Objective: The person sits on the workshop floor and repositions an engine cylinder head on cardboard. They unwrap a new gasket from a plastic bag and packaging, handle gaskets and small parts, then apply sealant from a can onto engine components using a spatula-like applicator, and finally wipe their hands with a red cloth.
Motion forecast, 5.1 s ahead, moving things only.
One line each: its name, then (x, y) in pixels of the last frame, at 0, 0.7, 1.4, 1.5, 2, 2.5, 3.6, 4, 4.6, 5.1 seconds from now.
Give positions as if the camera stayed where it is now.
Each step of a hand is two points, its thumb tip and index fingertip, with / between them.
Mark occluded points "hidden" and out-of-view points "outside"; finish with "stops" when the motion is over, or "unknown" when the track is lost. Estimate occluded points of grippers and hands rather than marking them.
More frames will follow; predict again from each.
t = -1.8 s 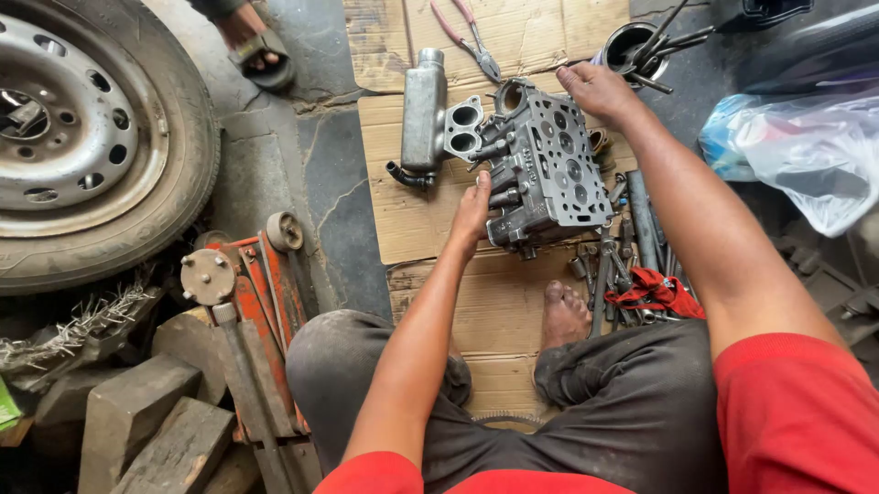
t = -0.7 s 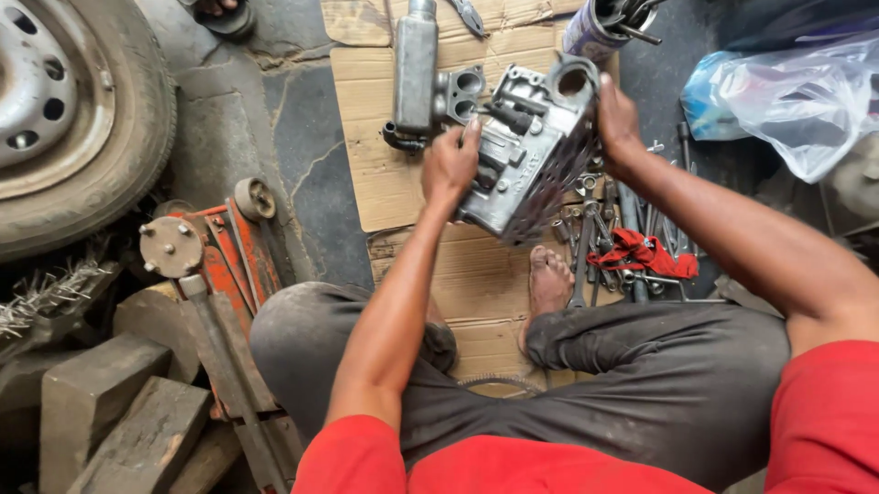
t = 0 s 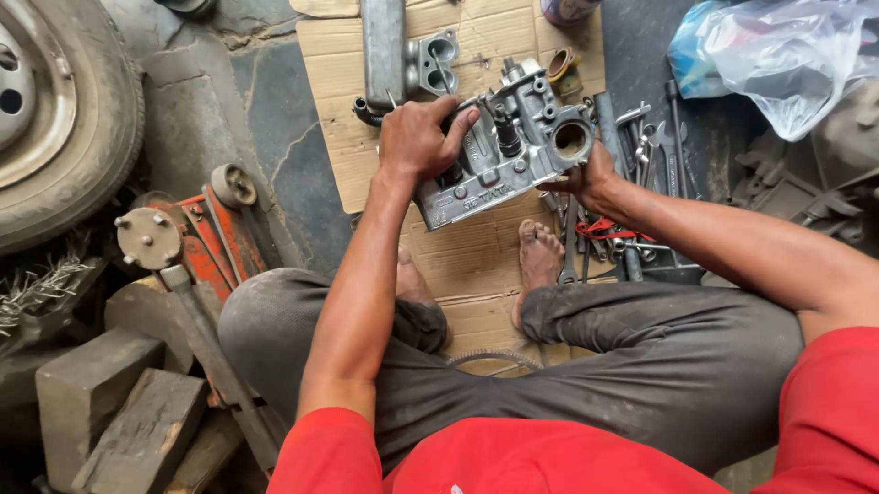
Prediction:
metal engine cylinder head: (497, 148) (483, 165) (452, 192) (451, 187) (457, 171) (480, 142) (530, 162) stops
left hand: (476, 112)/(460, 110) (442, 140)/(443, 134) (384, 161)/(378, 155) (367, 157)/(366, 151) (376, 152)/(392, 160) (395, 123)/(395, 139) (659, 269)/(671, 239) (602, 245)/(591, 253) (598, 251)/(584, 243) (803, 380)/(851, 297)
right hand: (577, 131)/(554, 140) (549, 106)/(539, 124) (490, 129)/(499, 131) (488, 125)/(504, 136) (519, 116)/(510, 118) (571, 75)/(554, 81) (789, 356)/(745, 310) (697, 382)/(686, 367) (692, 458)/(685, 434) outside

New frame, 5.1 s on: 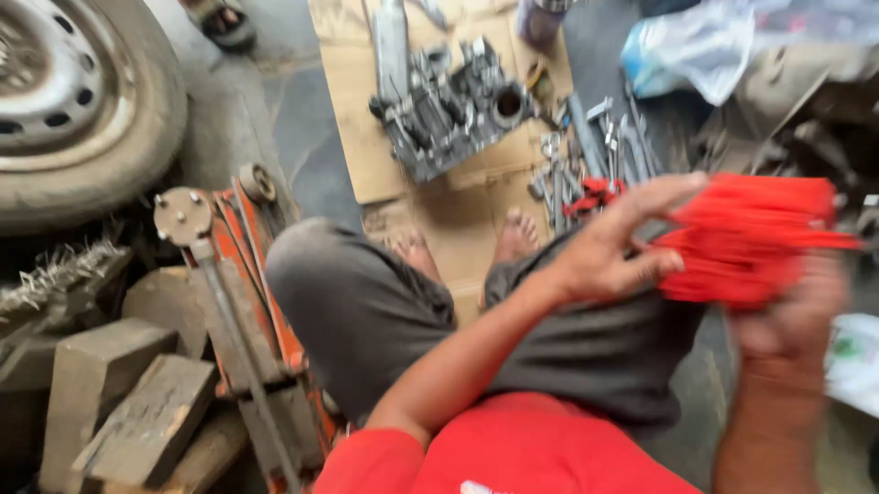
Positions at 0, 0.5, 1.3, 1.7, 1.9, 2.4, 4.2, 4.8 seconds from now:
clean bright red cloth: (749, 240) (511, 89) (464, 95) (501, 139) (471, 128) (381, 191) (413, 237) (413, 237)
translucent white plastic bag: (694, 48) (694, 48) (694, 48) (694, 48) (694, 48) (694, 48) (232, 77) (289, 145)
left hand: (678, 260)/(691, 184) (500, 129)/(513, 81) (442, 103)/(449, 72) (491, 119)/(495, 110) (447, 109)/(451, 93) (385, 161)/(379, 141) (153, 136)/(114, 66) (249, 186)/(245, 167)
right hand: (774, 238)/(763, 195) (585, 126)/(584, 100) (593, 105)/(594, 95) (604, 107)/(605, 96) (623, 96)/(619, 89) (669, 131)/(662, 127) outside (295, 174)/(290, 176)

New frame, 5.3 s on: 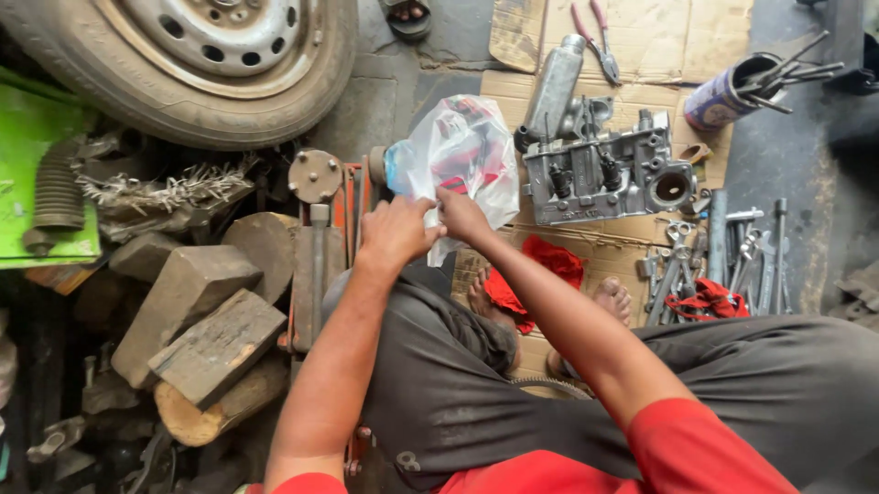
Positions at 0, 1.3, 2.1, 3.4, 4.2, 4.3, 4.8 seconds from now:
translucent white plastic bag: (460, 158) (448, 168) (455, 168) (412, 199) (454, 161) (466, 164) (467, 187)
black head gasket in red pack: (460, 165) (450, 179) (461, 189) (527, 195) (464, 100) stops
left hand: (441, 226)/(434, 197) (421, 195)/(426, 147) (426, 194)/(439, 153) (357, 200)/(369, 163) (419, 213)/(432, 165) (416, 213)/(424, 157) (417, 224)/(437, 181)
right hand: (438, 210)/(436, 197) (459, 166)/(469, 165) (470, 183)/(487, 176) (580, 184)/(549, 171) (444, 184)/(444, 193) (442, 214)/(453, 214) (480, 215)/(465, 208)

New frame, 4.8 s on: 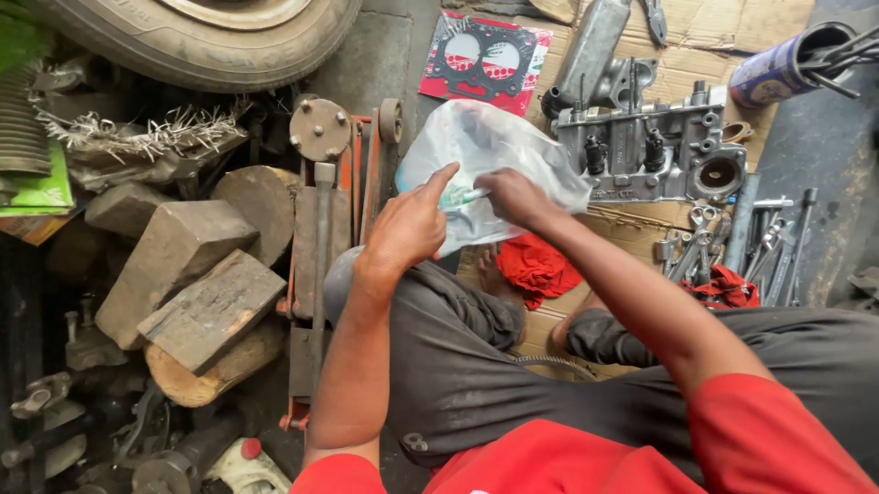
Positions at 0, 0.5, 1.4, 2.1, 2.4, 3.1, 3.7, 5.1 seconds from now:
translucent white plastic bag: (483, 165) (494, 167) (477, 156) (472, 150) (462, 156) (532, 191) (507, 178) (666, 216)
clear plastic parts packet: (464, 196) (628, 267) (554, 291) stops
yellow printed gasket packet: hidden (478, 188) hidden (482, 151) (673, 167) (768, 308) (743, 282) outside
left hand: (431, 213)/(456, 164) (435, 196)/(456, 155) (443, 194)/(454, 155) (427, 184)/(442, 150) (397, 182)/(401, 154) (690, 247)/(679, 250) (466, 176)/(454, 183) (644, 238)/(637, 232)
right hand: (494, 194)/(477, 186) (644, 260)/(622, 246) (457, 190)/(456, 183) (484, 149)/(481, 154) (700, 170)/(689, 143) (800, 239)/(791, 229) (746, 274)/(730, 263) outside

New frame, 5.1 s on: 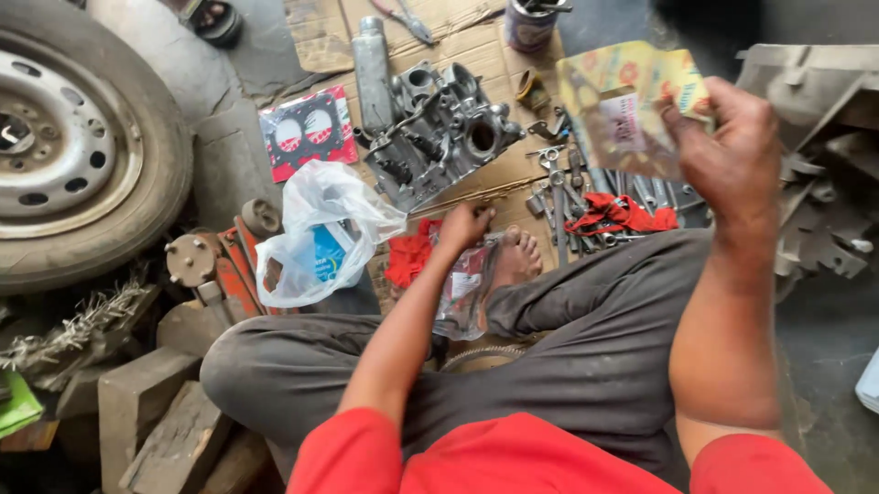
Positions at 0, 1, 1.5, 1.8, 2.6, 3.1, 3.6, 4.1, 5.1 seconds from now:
yellow printed gasket packet: (635, 110) (517, 203) (506, 213) (475, 240) (488, 238) (454, 209) (396, 185) (285, 131) (285, 141)
dirty red rag: (621, 215) (621, 215) (621, 215) (621, 215) (621, 215) (667, 189) (644, 292) stops
small black sealing ring: (482, 210) hidden hidden hidden (513, 204) stops
left hand: (493, 211)/(491, 208) (474, 200)/(466, 195) (484, 219)/(465, 220) (479, 253)/(461, 258) (461, 253)/(441, 254) (437, 209)/(415, 216) (386, 191)/(380, 187) (256, 138)/(250, 154) (260, 145)/(250, 139)
right hand: (671, 111)/(674, 98) (550, 188)/(538, 178) (511, 206)/(515, 194) (472, 231)/(479, 233) (589, 171)/(594, 170) (697, 169)/(701, 166) (658, 225)/(668, 206) (613, 154)/(615, 138) (611, 306)/(637, 286)

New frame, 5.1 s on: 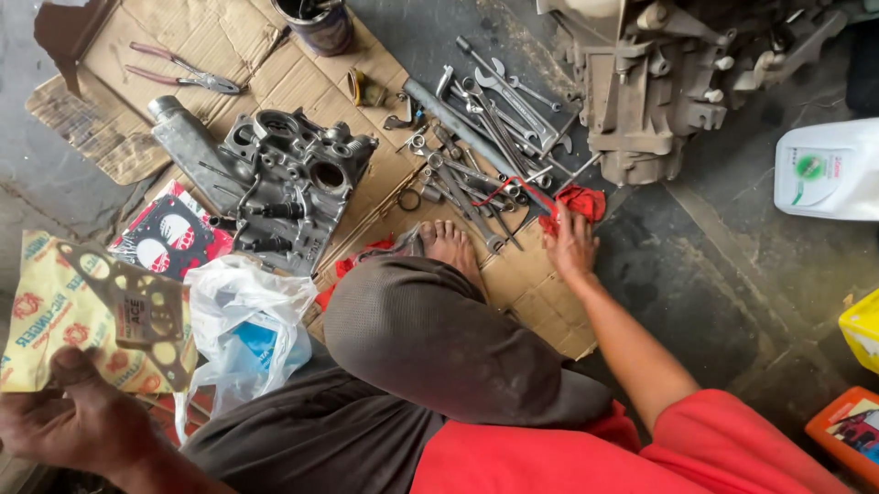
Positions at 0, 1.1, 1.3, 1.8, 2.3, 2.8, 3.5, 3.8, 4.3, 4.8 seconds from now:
yellow printed gasket packet: (99, 316) (125, 312) (147, 315) (199, 277) (259, 275) (273, 258) (239, 247) (264, 238) (277, 222) (428, 280)
long screwdriver: hidden (488, 214) (512, 249) (629, 115) (438, 186) (466, 142) (434, 221) (434, 206) (428, 168) (478, 58)
left hand: (67, 342)/(59, 338) (73, 350)/(75, 354) (92, 342)/(95, 337) (165, 307)/(155, 303) (232, 253)/(227, 254) (225, 257)/(231, 262) (169, 256)/(189, 260) (225, 259)/(213, 238) (243, 236)/(237, 224) (376, 249)/(372, 247)
right hand: (548, 234)/(559, 204) (496, 246)/(500, 227) (520, 251)/(504, 239) (614, 128)/(602, 145) (292, 257)/(283, 235) (288, 153)/(307, 147) (291, 263)/(280, 239) (287, 273)/(290, 253) (273, 224)/(298, 209) (325, 39)/(346, 40)

